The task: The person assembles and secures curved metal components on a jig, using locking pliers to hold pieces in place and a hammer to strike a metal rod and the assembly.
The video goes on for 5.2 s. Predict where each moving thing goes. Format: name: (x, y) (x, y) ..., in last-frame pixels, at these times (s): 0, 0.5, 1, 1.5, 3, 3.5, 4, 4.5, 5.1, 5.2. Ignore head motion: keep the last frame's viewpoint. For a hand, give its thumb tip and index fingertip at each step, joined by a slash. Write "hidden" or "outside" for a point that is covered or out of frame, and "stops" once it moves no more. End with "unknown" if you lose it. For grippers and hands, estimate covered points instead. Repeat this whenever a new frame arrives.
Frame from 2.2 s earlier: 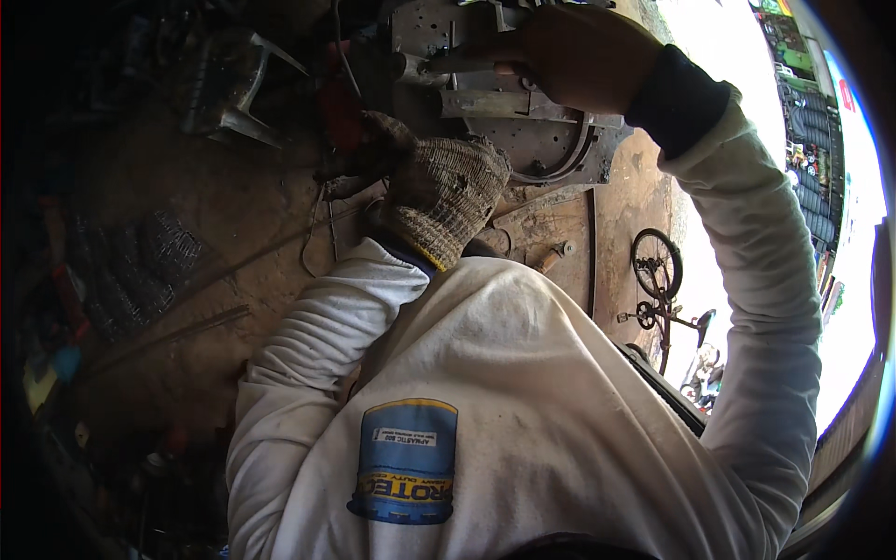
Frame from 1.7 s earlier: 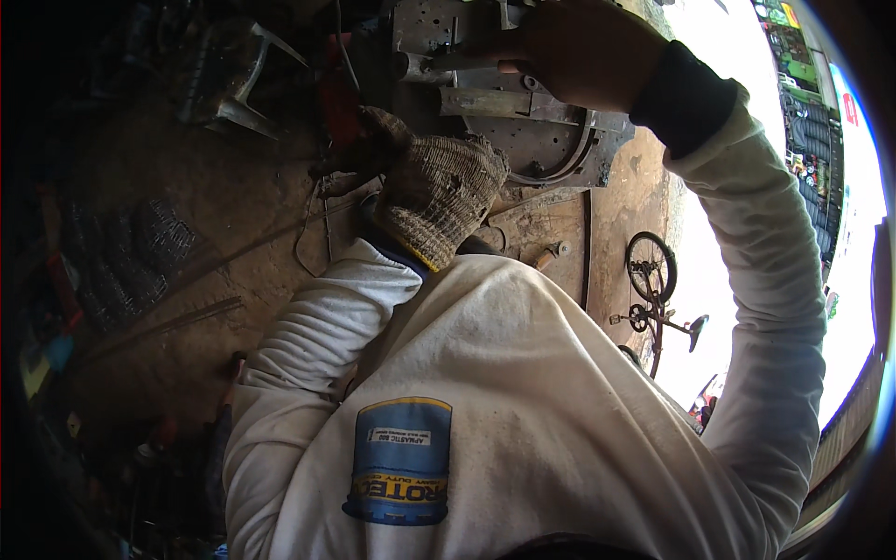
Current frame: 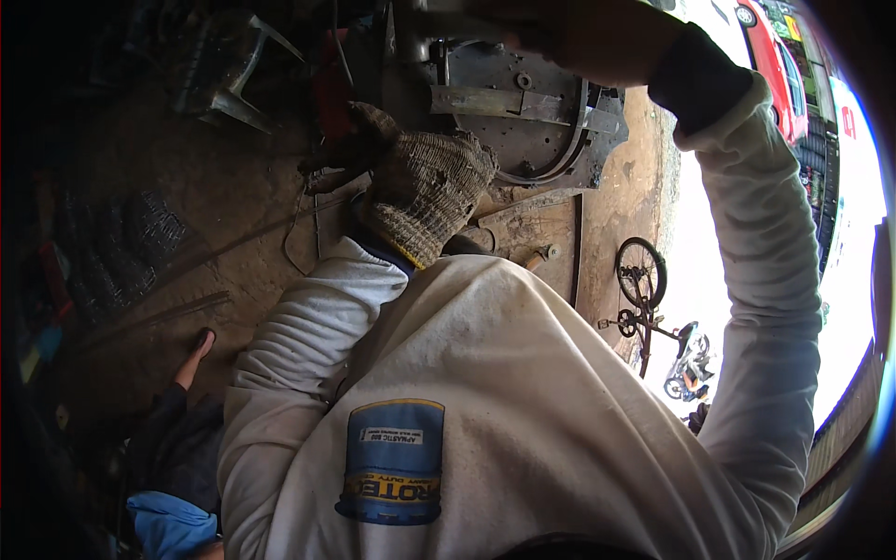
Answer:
hammer with steel pipe handle: (483, 25) (477, 31) (490, 44) (507, 32) (437, 53) (470, 49) (484, 42) (472, 42) (470, 44) (488, 52)
right hand: (533, 41)/(479, 16) (521, 36)/(456, 16) (524, 42)/(475, 18) (545, 48)/(510, 38) (508, 38)/(501, 36) (520, 31)/(461, 32) (545, 29)/(514, 25) (531, 29)/(498, 24) (525, 36)/(477, 28) (554, 54)/(534, 49)

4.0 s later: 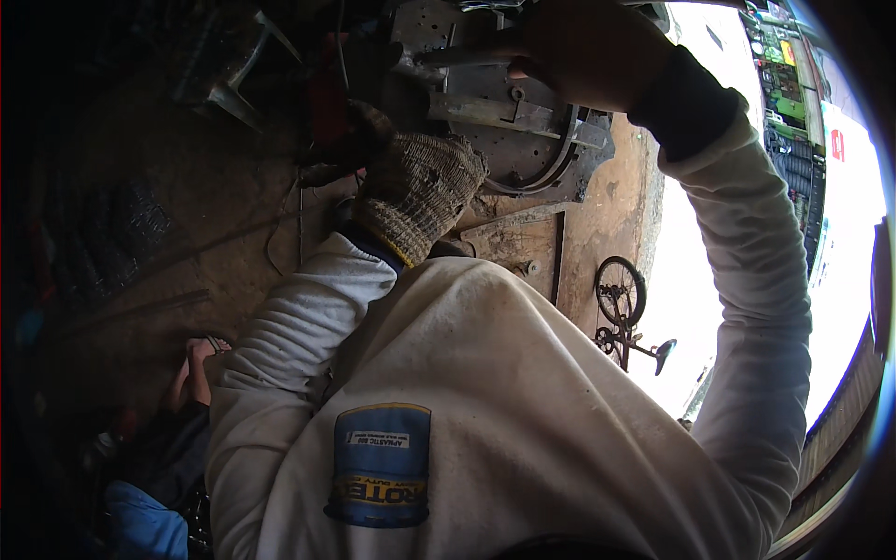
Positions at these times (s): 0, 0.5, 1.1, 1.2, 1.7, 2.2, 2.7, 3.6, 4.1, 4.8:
hammer with steel pipe handle: (483, 53) (472, 51) (470, 53) (486, 64) (474, 54) (481, 45) (570, 79) (660, 131) (578, 83) (515, 46)
loose knit work glove with yellow cuff: (346, 146) (344, 147) (346, 147) (345, 148) (346, 146) (349, 146) (375, 169) (436, 160) (329, 142) (334, 107)
left hand: (465, 176)/(462, 163) (466, 176)/(464, 167) (468, 176)/(466, 167) (466, 180)/(463, 169) (464, 177)/(461, 166) (464, 176)/(461, 166) (387, 119)/(386, 89) (422, 92)/(391, 53) (339, 101)/(344, 75) (390, 47)/(378, 34)
right hand: (543, 44)/(514, 39) (530, 43)/(498, 36) (523, 48)/(479, 39) (548, 69)/(530, 63) (515, 51)/(489, 40) (527, 53)/(488, 33) (602, 138)/(582, 103) (732, 208)/(665, 91) (620, 72)/(588, 65) (527, 48)/(520, 35)

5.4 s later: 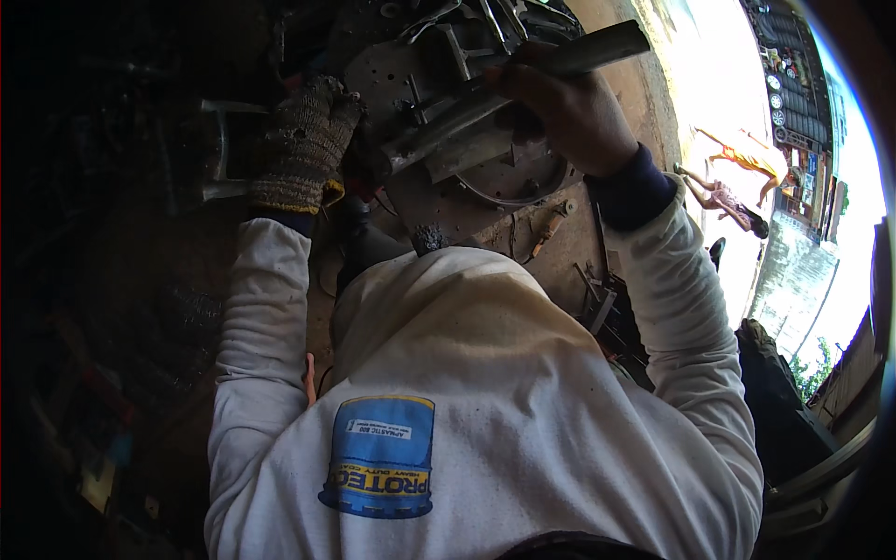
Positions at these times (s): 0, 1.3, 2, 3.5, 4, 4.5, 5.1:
hammer with steel pipe handle: (490, 98) (496, 93) (469, 95) (504, 97) (488, 96) (482, 94) (552, 70)
right hand: (504, 92)/(484, 83) (503, 95)/(485, 82) (494, 95)/(465, 70) (492, 99)/(495, 82) (484, 93)/(471, 83) (486, 87)/(476, 86) (625, 54)/(585, 49)

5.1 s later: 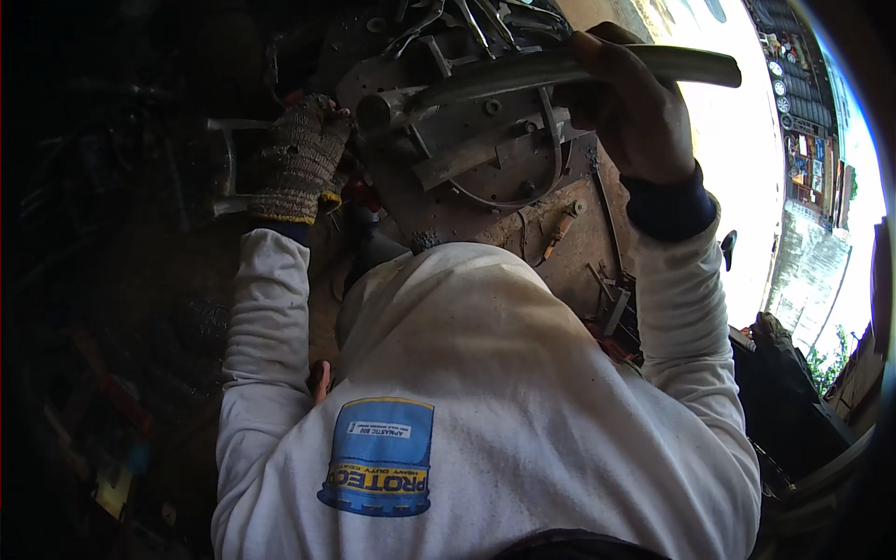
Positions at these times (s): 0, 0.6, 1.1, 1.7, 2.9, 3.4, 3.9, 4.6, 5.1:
hammer with steel pipe handle: (525, 71) (648, 210) (625, 277) (585, 270) (598, 228) (574, 250) (568, 261) (558, 274) (569, 256)
loose knit work glove with yellow cuff: (333, 189) (334, 176) (328, 172) (319, 210) (380, 251) (412, 277) (420, 278) (431, 278) (409, 243)
left hand: (342, 125)/(335, 105) (383, 103)/(383, 81) (386, 106)/(387, 82) (342, 140)/(339, 120) (370, 190)/(357, 177) (427, 210)/(434, 178) (436, 211)/(435, 185) (460, 215)/(448, 194) (421, 211)/(396, 185)
right hand: (594, 46)/(556, 47) (731, 285)/(695, 239) (679, 323)/(655, 292) (597, 288)/(591, 268) (592, 219)/(583, 229) (567, 242)/(562, 259) (563, 249)/(559, 264) (555, 260)/(548, 276) (567, 266)/(569, 256)

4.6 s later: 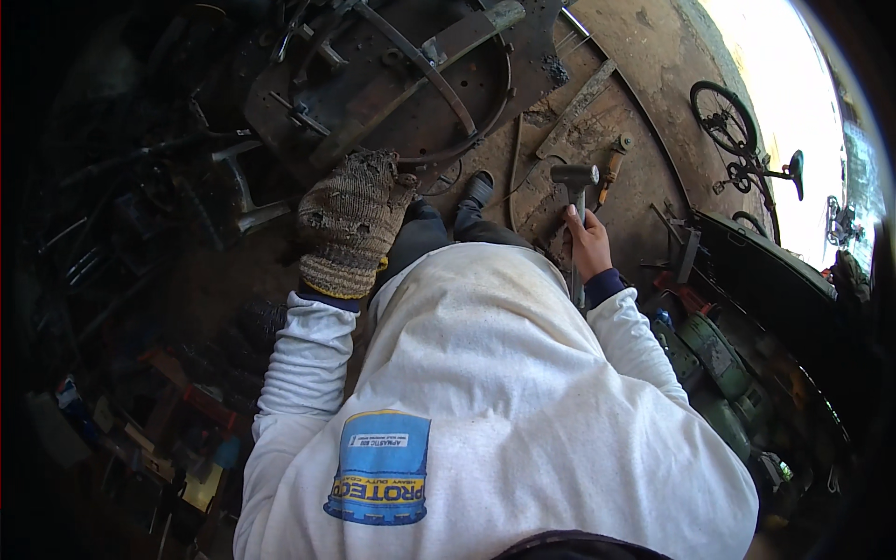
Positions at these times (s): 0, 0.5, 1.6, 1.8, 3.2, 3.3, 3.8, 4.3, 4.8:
hammer with steel pipe handle: (577, 221) (544, 197) (209, 60) (243, 36) outside stops
loose knit work glove with yellow cuff: (381, 256) (347, 227) (224, 220) (223, 184) (222, 110) (224, 82) (282, 30) (284, 42) (284, 42)
chrome locking pliers: hidden hidden hidden hidden outside outside outside outside (480, 169)
left hand: (405, 180)/(386, 162) (353, 190)/(320, 173) (231, 153)/(229, 154) (239, 118)/(242, 112) (190, 47)/(194, 44) (168, 30)/(171, 24) (267, 56)/(259, 27) (233, 149)/(236, 104) (491, 195)/(489, 150)
right hand: (567, 205)/(566, 226) (539, 212)/(551, 198) (469, 205)/(458, 178) (527, 193)/(515, 174) outside outside outside outside (470, 285)/(490, 231)

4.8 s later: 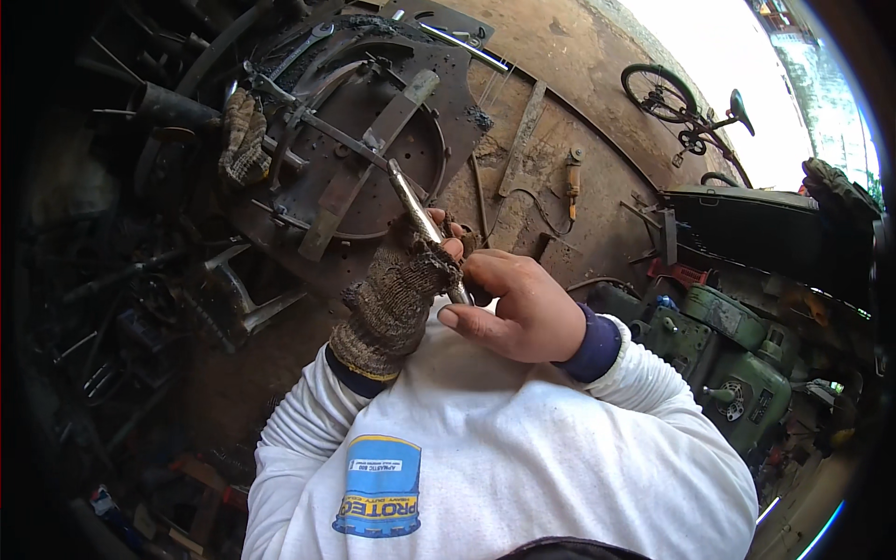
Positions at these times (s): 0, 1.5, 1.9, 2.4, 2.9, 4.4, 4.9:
chrome locking pliers: (427, 231) (414, 280) (409, 274) (418, 277) (427, 278) stops
left hand: (447, 249)/(437, 211) (436, 304)/(448, 268) (437, 299)/(442, 255) (448, 289)/(453, 261) (452, 304)/(458, 278) (450, 286)/(458, 262) (452, 290)/(457, 264)
right hand: (448, 326)/(455, 278) (433, 281)/(425, 302) (440, 281)/(429, 303) (437, 306)/(436, 326) (445, 344)/(434, 340) (451, 320)/(488, 333) (469, 319)/(506, 319)

